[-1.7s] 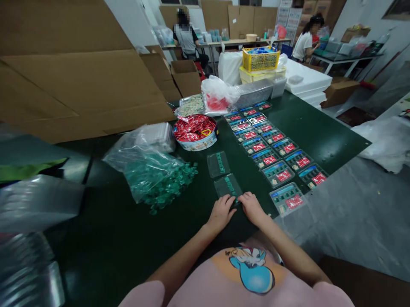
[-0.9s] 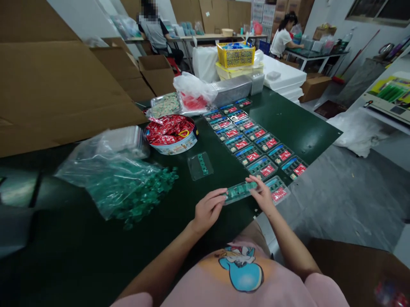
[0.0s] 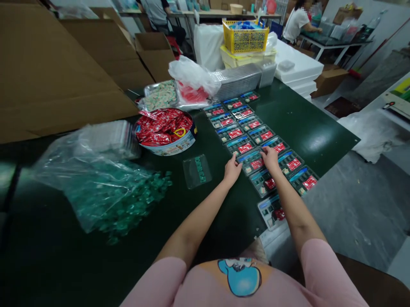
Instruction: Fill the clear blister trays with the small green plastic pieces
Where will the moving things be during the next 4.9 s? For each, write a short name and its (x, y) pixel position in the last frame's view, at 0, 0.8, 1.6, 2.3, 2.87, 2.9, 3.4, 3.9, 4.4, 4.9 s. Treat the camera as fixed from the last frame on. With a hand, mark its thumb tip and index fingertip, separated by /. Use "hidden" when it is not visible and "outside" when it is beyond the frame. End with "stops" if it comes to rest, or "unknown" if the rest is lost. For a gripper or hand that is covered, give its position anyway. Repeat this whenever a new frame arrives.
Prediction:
clear blister tray with green pieces: (197, 171) (197, 171) (210, 180) (210, 184) (215, 167) (216, 167) (237, 137) (240, 145) stops
left hand: (241, 164)/(235, 153) (208, 188)/(213, 187) (209, 203)/(218, 195) (210, 203)/(215, 203) (201, 180)/(202, 181) (200, 175)/(201, 176) (225, 140)/(225, 141) (228, 143)/(227, 141) (230, 147)/(228, 139) (230, 149)/(230, 143)
right hand: (262, 152)/(261, 149) (226, 172)/(222, 166) (228, 173)/(223, 164) (221, 169)/(218, 169) (232, 154)/(227, 158) (234, 153)/(229, 155) (249, 140)/(249, 136) (250, 140)/(251, 135) (250, 142)/(251, 138) (237, 150)/(240, 142)

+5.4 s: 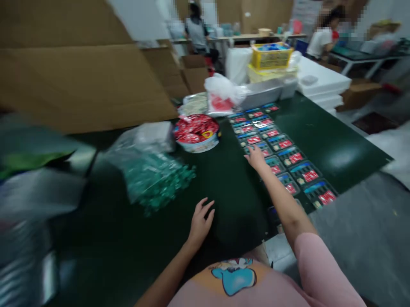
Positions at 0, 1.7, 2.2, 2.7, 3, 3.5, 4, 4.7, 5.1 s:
stack of clear blister trays: hidden outside outside outside outside (144, 255) (120, 282) (122, 276) (122, 276)
empty clear blister tray: hidden hidden hidden hidden hidden outside outside outside (100, 300)
left hand: (214, 209)/(217, 200) outside outside outside outside (121, 265)/(100, 258) outside/(45, 302) (186, 274)/(185, 257) (172, 252)/(169, 234)
right hand: (246, 156)/(247, 147) outside outside (17, 262)/(25, 257) (25, 263)/(22, 257) (168, 241)/(164, 232) (150, 265)/(144, 257) (180, 246)/(185, 240) (169, 253)/(174, 247)

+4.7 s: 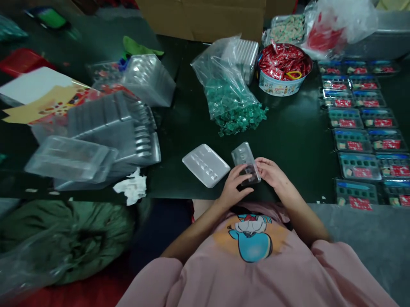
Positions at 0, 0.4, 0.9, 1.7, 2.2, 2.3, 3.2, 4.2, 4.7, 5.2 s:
stack of clear blister trays: (206, 165) (206, 165) (206, 165) (206, 165) (206, 165) (206, 165) (206, 165) (226, 176) (229, 167) (226, 156)
empty clear blister tray: (246, 164) (241, 162) (242, 166) (250, 161) (253, 163) (253, 164) (264, 155) (271, 151) stops
empty clear blister tray: hidden hidden hidden (279, 154) (302, 143) stops
left hand: (252, 186)/(252, 175) (243, 167)/(239, 152) (244, 166)/(244, 155) (248, 160)/(246, 147) (248, 161)/(251, 152) (248, 160)/(248, 151) (270, 163)/(266, 146) (212, 161)/(207, 152) (219, 158)/(214, 150) (209, 156)/(197, 144)
right hand: (255, 164)/(255, 162) (247, 165)/(246, 163) (244, 167)/(245, 163) (294, 151)/(297, 144) (253, 160)/(255, 157) (254, 161)/(255, 157) (279, 153)/(279, 143) (230, 164)/(232, 149) (240, 153)/(241, 144) (235, 165)/(235, 146)

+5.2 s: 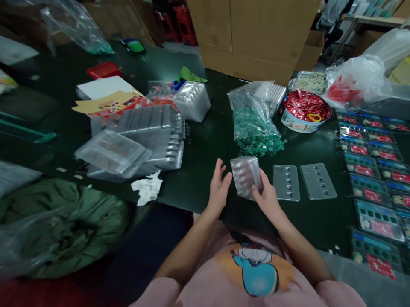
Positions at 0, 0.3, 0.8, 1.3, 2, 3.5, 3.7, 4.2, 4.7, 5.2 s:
stack of clear blister trays: (246, 177) (238, 185) (244, 201) (247, 206) (243, 209) (238, 211) (243, 211) (251, 197) (256, 201) (252, 208)
stack of clear blister trays: hidden hidden hidden hidden hidden hidden (223, 193) (195, 143) (204, 144) (204, 144)
left hand: (231, 174)/(221, 161) (229, 180)/(228, 169) (228, 185)/(246, 182) (248, 202)/(260, 189) (256, 200)/(257, 196) (245, 197)/(249, 191) (230, 192)/(233, 180) (227, 150)/(226, 138) (249, 195)/(260, 182) (246, 204)/(261, 195)
right hand: (252, 188)/(255, 169) (240, 197)/(239, 181) (259, 191)/(255, 187) (265, 208)/(261, 201) (259, 213)/(257, 203) (256, 218)/(257, 210) (257, 209)/(258, 201) (264, 186)/(265, 181) (264, 194)/(266, 182) (263, 202)/(267, 192)

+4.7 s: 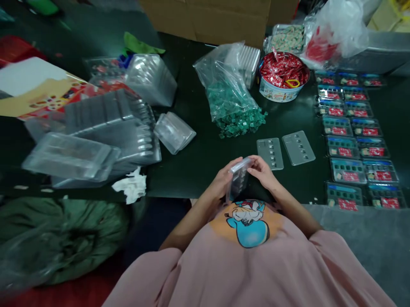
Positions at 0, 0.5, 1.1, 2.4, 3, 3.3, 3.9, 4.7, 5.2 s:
stack of clear blister trays: (239, 178) (235, 186) (226, 185) (226, 166) stops
empty clear blister tray: (270, 153) (270, 153) (270, 152) (255, 155) (256, 181) (263, 186) (262, 189) (251, 178) (255, 175)
left hand: (231, 175)/(241, 161) (227, 184)/(243, 173) (211, 166)/(229, 167) (222, 150)/(219, 139) (255, 173)/(257, 160) (257, 175)/(261, 166) (262, 180)/(262, 167) (244, 157)/(251, 151) (258, 173)/(260, 163)
right hand: (247, 171)/(248, 159) (247, 178)/(250, 169) (261, 171)/(266, 155) (269, 157)/(268, 152) (254, 185)/(250, 183) (267, 171)/(264, 166) (261, 170)/(260, 170) (282, 150)/(280, 152) (272, 152)/(269, 149)

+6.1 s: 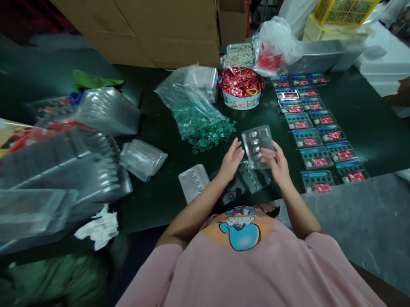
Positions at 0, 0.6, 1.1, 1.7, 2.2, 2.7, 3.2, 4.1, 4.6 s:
empty clear blister tray: (258, 147) (238, 183) (241, 198) (259, 167) (282, 163) (281, 175) (273, 182) (280, 160) (285, 162)
empty clear blister tray: hidden hidden hidden (231, 180) (246, 147) (264, 136) stops
empty clear blister tray: hidden hidden hidden hidden hidden hidden hidden (241, 158) (239, 144)
left hand: (242, 151)/(240, 139) (233, 169)/(241, 160) (245, 175)/(252, 171) (221, 161)/(232, 161) (232, 127)/(240, 128) (267, 155)/(271, 154) (266, 167)/(268, 164) (235, 141)/(244, 141) (229, 129)/(234, 128)
right hand: (269, 156)/(270, 143) (247, 176)/(247, 181) (249, 172)/(245, 173) (276, 153)/(276, 150) (290, 156)/(292, 156) (275, 157)/(272, 157) (269, 161)/(267, 162) (298, 164)/(294, 159) (295, 173)/(297, 168)

